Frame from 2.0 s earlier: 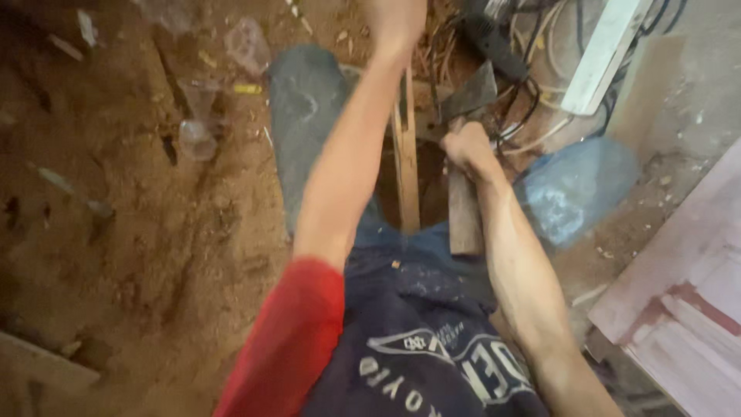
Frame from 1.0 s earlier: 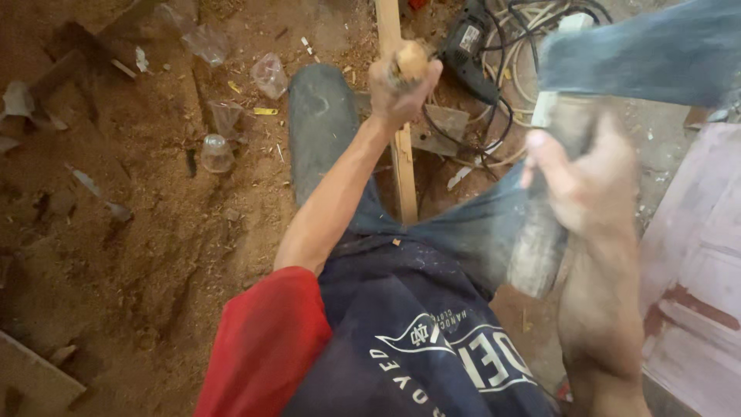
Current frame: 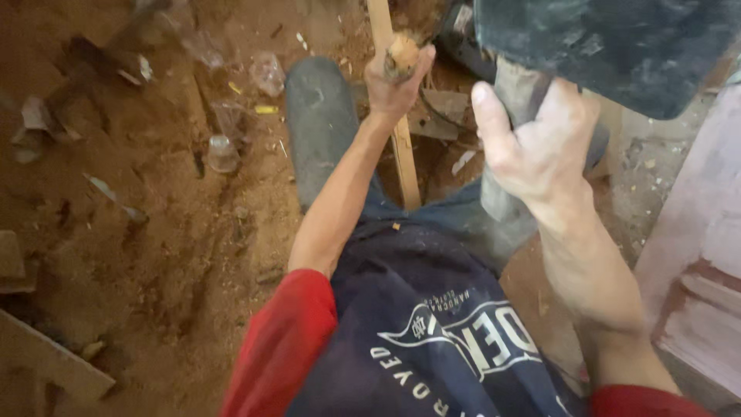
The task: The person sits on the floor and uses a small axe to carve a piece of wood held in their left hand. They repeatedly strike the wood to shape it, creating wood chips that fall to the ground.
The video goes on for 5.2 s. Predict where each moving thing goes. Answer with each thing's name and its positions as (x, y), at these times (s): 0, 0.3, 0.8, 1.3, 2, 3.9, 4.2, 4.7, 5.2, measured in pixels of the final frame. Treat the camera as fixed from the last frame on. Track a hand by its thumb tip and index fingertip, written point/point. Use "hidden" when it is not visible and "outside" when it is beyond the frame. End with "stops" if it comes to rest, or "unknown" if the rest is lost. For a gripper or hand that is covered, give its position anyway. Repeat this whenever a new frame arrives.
small axe with wooden handle: (535, 98) (451, 122) (449, 130) (513, 121) (546, 126) (478, 163) (497, 148) (448, 141) (470, 111)
chisel with rounded tan wooden handle: (399, 65) (396, 91) (395, 109) (402, 79) (412, 122) (389, 24) (387, 21) (403, 85) (404, 66)
left hand: (426, 46)/(411, 47) (420, 57)/(411, 39) (430, 85)/(418, 72) (434, 68)/(422, 63) (433, 107)/(423, 102) outside/(403, 17) (414, 7)/(406, 6) (435, 75)/(423, 59) (425, 72)/(422, 68)
right hand: (472, 98)/(497, 102) (429, 116)/(445, 78) (425, 124)/(446, 97) (480, 116)/(492, 106) (493, 114)/(504, 100) (456, 157)/(463, 158) (471, 144)/(477, 141) (436, 149)/(446, 110) (454, 122)/(468, 101)

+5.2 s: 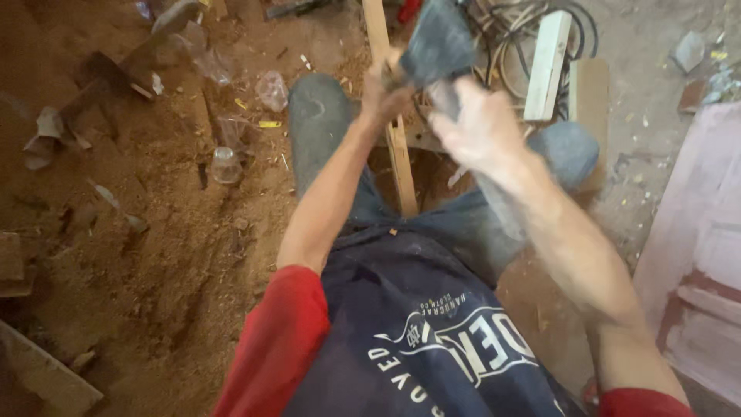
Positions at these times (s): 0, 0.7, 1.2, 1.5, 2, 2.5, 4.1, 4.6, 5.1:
small axe with wooden handle: (454, 110) (616, 64) (485, 81) (441, 112) (453, 129) (452, 141) (447, 134) (472, 141) (459, 169)
chisel with rounded tan wooden handle: (394, 74) (400, 75) (394, 64) (395, 91) (402, 38) (400, 49) hidden (375, 29) (407, 137)
left hand: (414, 80)/(410, 75) (424, 78)/(413, 70) (416, 65)/(404, 59) (403, 59)/(401, 54) (418, 37)/(408, 36) (415, 42)/(408, 43) unknown
right hand: (439, 121)/(453, 102) (511, 81)/(529, 82) (435, 90)/(459, 73) (421, 110)/(427, 93) (438, 131)/(443, 132) (430, 129)/(436, 137) (435, 127)/(438, 135) (449, 127)/(453, 131) (435, 166)/(445, 147)

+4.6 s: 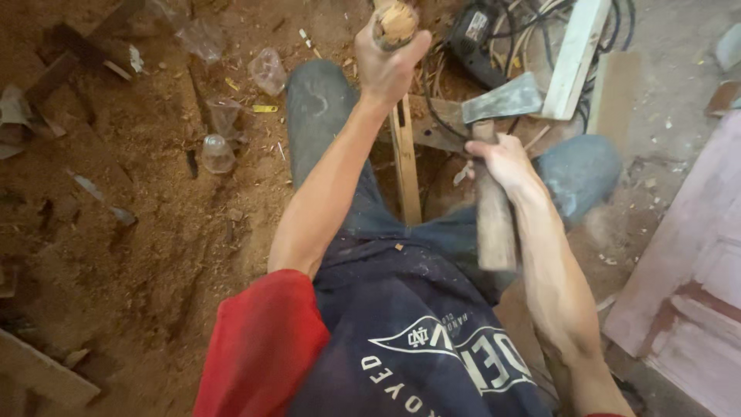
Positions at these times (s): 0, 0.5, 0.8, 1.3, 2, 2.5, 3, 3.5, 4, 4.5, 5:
small axe with wooden handle: (491, 162) (480, 214) (506, 209) (523, 146) (501, 169) (487, 150) (462, 153) (471, 157) (570, 223) (474, 195) (477, 156)
chisel with rounded tan wooden handle: (395, 35) (422, 159) (416, 106) (407, 50) (408, 63) (395, 15) (400, 26) (407, 39) (429, 142) (421, 135) (413, 98)
left hand: (423, 33)/(414, 28) (446, 158)/(437, 142) (442, 121)/(432, 92) (432, 51)/(425, 56) (429, 77)/(421, 66) (417, 12)/(412, 12) unknown
right hand: (468, 145)/(471, 149) (454, 208)/(467, 188) (468, 205)/(483, 183) (483, 153)/(513, 140) (461, 169)/(473, 151) (464, 151)/(477, 139) (443, 139)/(448, 148) (450, 133)/(451, 141) (497, 212)/(516, 191) (462, 196)/(473, 183) (454, 171)/(460, 143)

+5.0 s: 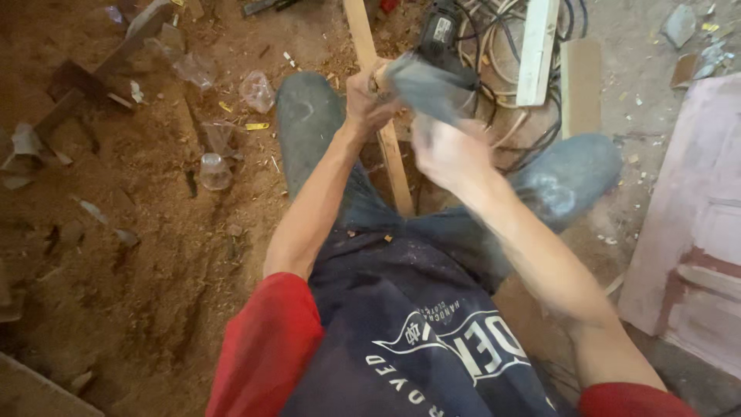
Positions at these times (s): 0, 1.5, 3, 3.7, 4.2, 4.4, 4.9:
small axe with wooden handle: (440, 122) (430, 121) (443, 157) (490, 132) (545, 172) (444, 174) (429, 128)
chisel with rounded tan wooden handle: (381, 83) (383, 84) (360, 47) (373, 69) (382, 103) (397, 129) (390, 98)
left hand: (406, 88)/(396, 74) (402, 68)/(395, 56) (379, 4)/(372, 13) (399, 60)/(386, 48) (413, 96)/(401, 87) (429, 126)/(417, 114) (419, 87)/(403, 75)
right hand: (421, 138)/(422, 111) (412, 124)/(421, 106) (432, 139)/(439, 140) (467, 125)/(474, 119) (489, 179)/(505, 158) (426, 168)/(430, 140) (415, 128)/(424, 115)

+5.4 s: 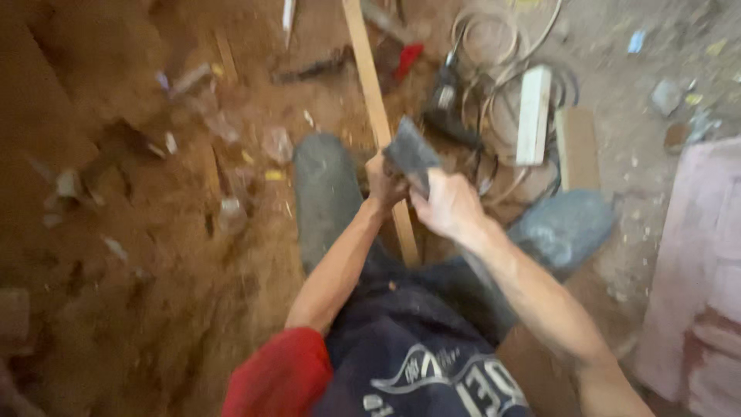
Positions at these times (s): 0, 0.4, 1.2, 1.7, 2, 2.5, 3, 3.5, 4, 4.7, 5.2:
small axe with wooden handle: (431, 185) (478, 207) (444, 222) (437, 227) (433, 218) (434, 226) (449, 205) (435, 210) (493, 260) (487, 271) (492, 257)
chisel with rounded tan wooden handle: (393, 168) (384, 168) hidden hidden (276, 141) (260, 144) stops
chisel with frayed pale handle end: (313, 70) (313, 70) (313, 70) (313, 70) (313, 70) (313, 70) (325, 88) (339, 108) (424, 164) (432, 175) (433, 171)
left hand: (414, 157)/(399, 140) (399, 151)/(392, 148) unknown
right hand: (413, 189)/(419, 177) (450, 205)/(466, 202) (426, 208)/(430, 212) (422, 221)/(424, 221) (422, 207)/(421, 210) (420, 211)/(423, 214) (438, 188)/(444, 193) (420, 199)/(424, 205) (472, 246)/(476, 245) (460, 261)/(467, 253) (463, 249)/(469, 237)

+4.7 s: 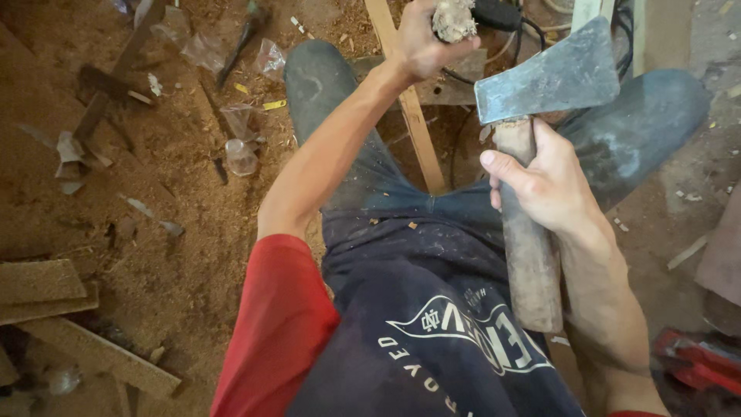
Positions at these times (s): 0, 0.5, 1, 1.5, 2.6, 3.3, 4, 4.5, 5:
small axe with wooden handle: (523, 162) (530, 144) (486, 78) (467, 83) (512, 100) (457, 55) (516, 104) (478, 86) (447, 113)
chisel with frayed pale handle end: (446, 30) (446, 23) (421, 7) (412, 36) (422, 25) (408, 21) (431, 20) (425, 37) (403, 66)
left hand: (476, 41)/(464, 18) (475, 32)/(460, 11) (454, 14)/outside (434, 35)/(440, 24) (448, 37)/(442, 20) (437, 39)/(434, 27) (456, 35)/(452, 16) (460, 72)/(458, 31) (432, 70)/(439, 46)
right hand: (485, 154)/(495, 140) (488, 138)/(498, 119) (453, 67)/(480, 47) (443, 82)/(469, 46) (472, 101)/(497, 74) (433, 69)/(444, 79) (474, 102)/(497, 82) (451, 90)/(471, 90) (430, 110)/(448, 95)

